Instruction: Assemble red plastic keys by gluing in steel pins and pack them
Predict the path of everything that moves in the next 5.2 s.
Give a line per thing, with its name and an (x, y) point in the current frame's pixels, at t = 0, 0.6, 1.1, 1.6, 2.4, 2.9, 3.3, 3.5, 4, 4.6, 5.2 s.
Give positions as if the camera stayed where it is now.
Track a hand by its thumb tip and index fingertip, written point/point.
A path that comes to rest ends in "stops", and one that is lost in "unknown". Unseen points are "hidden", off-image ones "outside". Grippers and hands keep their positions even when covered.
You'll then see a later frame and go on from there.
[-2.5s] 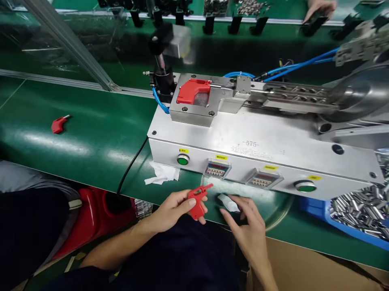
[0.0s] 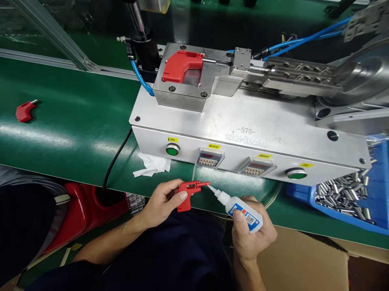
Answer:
red plastic key body: (181, 65) (181, 65) (181, 65) (181, 65) (181, 65) (181, 65) (181, 65) (181, 65) (181, 65) (185, 60) outside
red plastic key body: (187, 194) (182, 198) (188, 198) (196, 199) (185, 195) (181, 192) (189, 194) (184, 192) (168, 187) (128, 160) (95, 114)
white glue bottle: (243, 213) (250, 212) (248, 209) (232, 204) (234, 196) stops
steel pin: hidden hidden hidden hidden hidden (383, 212) outside (371, 81) (219, 56) hidden hidden
left hand: (189, 190)/(183, 199) (185, 192)/(182, 193) (192, 193)/(186, 190) (199, 193)/(198, 190) (185, 191)/(187, 185) (180, 188)/(183, 182) (188, 187)/(194, 188) (184, 186)/(192, 188) (165, 182)/(177, 179) (123, 156)/(130, 139) (90, 101)/(99, 80)
right hand: (232, 203)/(232, 211) (251, 221)/(240, 203) (236, 216)/(233, 200) (218, 200)/(221, 193) (343, 206)/(329, 197) (363, 203)/(354, 201) outside/(388, 168) outside/(339, 92) (223, 46)/(219, 60) (206, 52)/(201, 56) (229, 9)/(218, 19)

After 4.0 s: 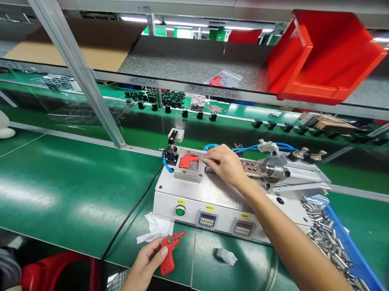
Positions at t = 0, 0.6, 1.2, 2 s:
red plastic key body: (188, 161) (188, 160) (200, 152) (234, 192)
red plastic key body: (168, 251) (150, 219) (150, 190) (194, 157)
left hand: (168, 243)/(176, 243) (151, 214)/(151, 202) (154, 186)/(154, 174) (191, 162)/(189, 163)
right hand: (204, 157)/(203, 160) (197, 158)/(194, 158) (205, 155)/(201, 154) (242, 198)/(238, 190)

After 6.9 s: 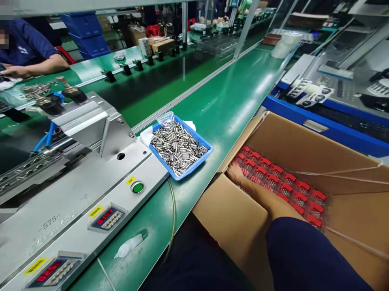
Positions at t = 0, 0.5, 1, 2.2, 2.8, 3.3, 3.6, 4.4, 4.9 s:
red plastic key body: hidden hidden (135, 252) outside outside outside outside outside outside
white glue bottle: (130, 245) (130, 245) (130, 245) (120, 232) (108, 252) (103, 257) (103, 257) (102, 258) (104, 242)

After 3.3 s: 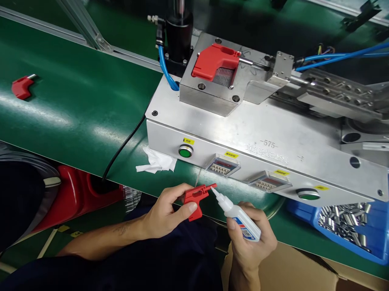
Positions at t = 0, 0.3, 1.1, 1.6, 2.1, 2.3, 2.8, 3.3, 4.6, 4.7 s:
red plastic key body: (194, 201) (194, 201) (194, 202) (190, 201) (188, 199) (192, 199) (192, 195) (190, 195) (197, 189) (199, 189)
white glue bottle: (242, 221) (242, 221) (243, 222) (252, 215) (240, 212) (244, 207) stops
left hand: (197, 201)/(200, 199) (197, 202)/(199, 200) (197, 203)/(198, 202) (195, 198)/(198, 200) (192, 196)/(191, 189) (197, 198)/(195, 192) (194, 195)/(192, 189) (194, 196)/(192, 188) (201, 190)/(201, 188) (201, 190)/(200, 190)
right hand: (226, 210)/(232, 210) (226, 210)/(233, 210) (227, 210)/(232, 211) (247, 217)/(245, 204) (238, 211)/(239, 203) (259, 232)/(269, 218) (330, 213)/(321, 211) (338, 222)/(324, 211) outside unknown

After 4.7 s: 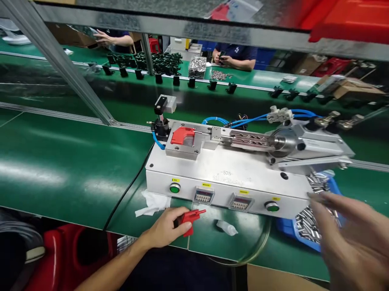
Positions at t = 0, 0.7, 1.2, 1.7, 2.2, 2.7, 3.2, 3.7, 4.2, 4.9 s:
red plastic key body: (181, 135) (181, 135) (181, 135) (181, 135) (181, 135) (181, 135) (182, 134) (182, 133) (180, 123) (228, 172)
red plastic key body: (188, 221) (189, 218) (190, 217) (188, 218) (190, 218) (190, 218) (192, 219) (191, 219) (191, 219) (186, 136)
steel pin: (338, 206) (200, 132) (201, 130) (200, 130) (202, 134) (199, 130) hidden hidden hidden hidden
left hand: (190, 221)/(190, 222) (189, 218)/(188, 221) (188, 219)/(187, 221) (188, 219)/(188, 222) (189, 219)/(189, 221) (188, 220)/(188, 222) (189, 220)/(188, 222) (191, 222)/(190, 222) (190, 222)/(191, 222) (181, 140)/(190, 129)

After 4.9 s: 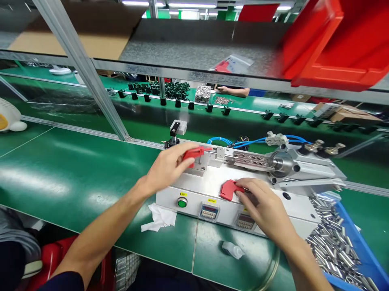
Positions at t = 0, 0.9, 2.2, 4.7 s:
left hand: (189, 159)/(197, 150) (187, 155)/(191, 150) (184, 204)/(184, 201) unknown
right hand: (239, 189)/(233, 185) (242, 193)/(235, 185) (277, 228)/(275, 224) unknown

